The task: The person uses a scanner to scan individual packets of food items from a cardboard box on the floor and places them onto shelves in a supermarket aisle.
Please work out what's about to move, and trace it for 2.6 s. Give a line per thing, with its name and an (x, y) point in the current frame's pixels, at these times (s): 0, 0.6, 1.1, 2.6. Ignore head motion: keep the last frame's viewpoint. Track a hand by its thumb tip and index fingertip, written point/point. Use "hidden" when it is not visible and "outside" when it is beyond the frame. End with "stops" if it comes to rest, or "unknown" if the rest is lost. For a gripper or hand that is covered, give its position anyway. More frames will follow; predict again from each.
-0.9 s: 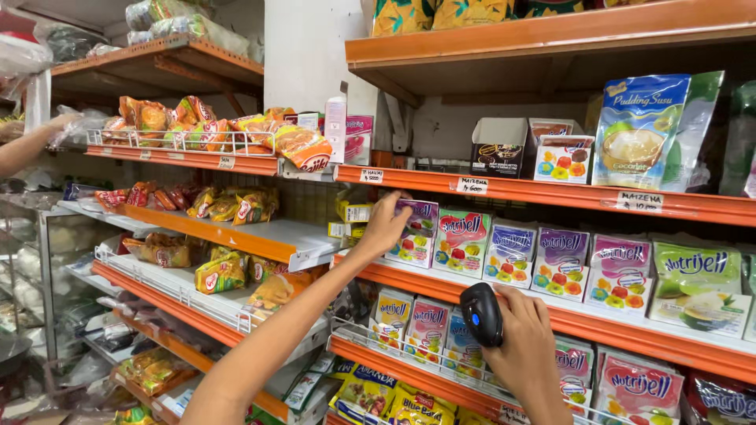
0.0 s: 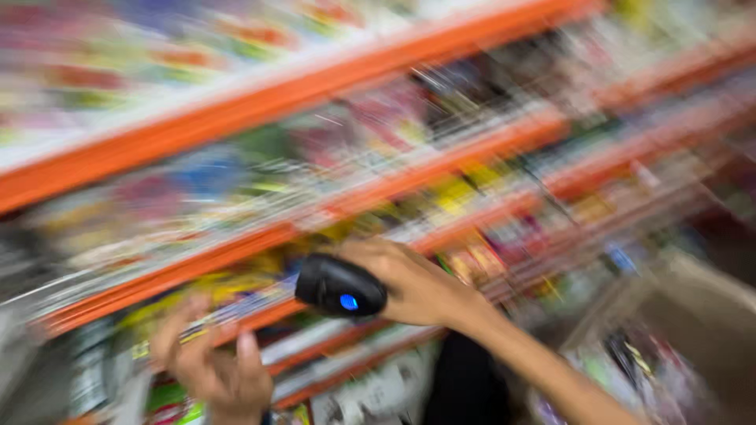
black handheld barcode scanner: (339, 287) outside outside outside
open cardboard box of food packets: (667, 348) (667, 348) (667, 348) (623, 394)
left hand: (252, 316)/(229, 310) (566, 399)/(566, 395) outside (565, 329)/(560, 332)
right hand: (352, 292)/(336, 253) outside outside outside

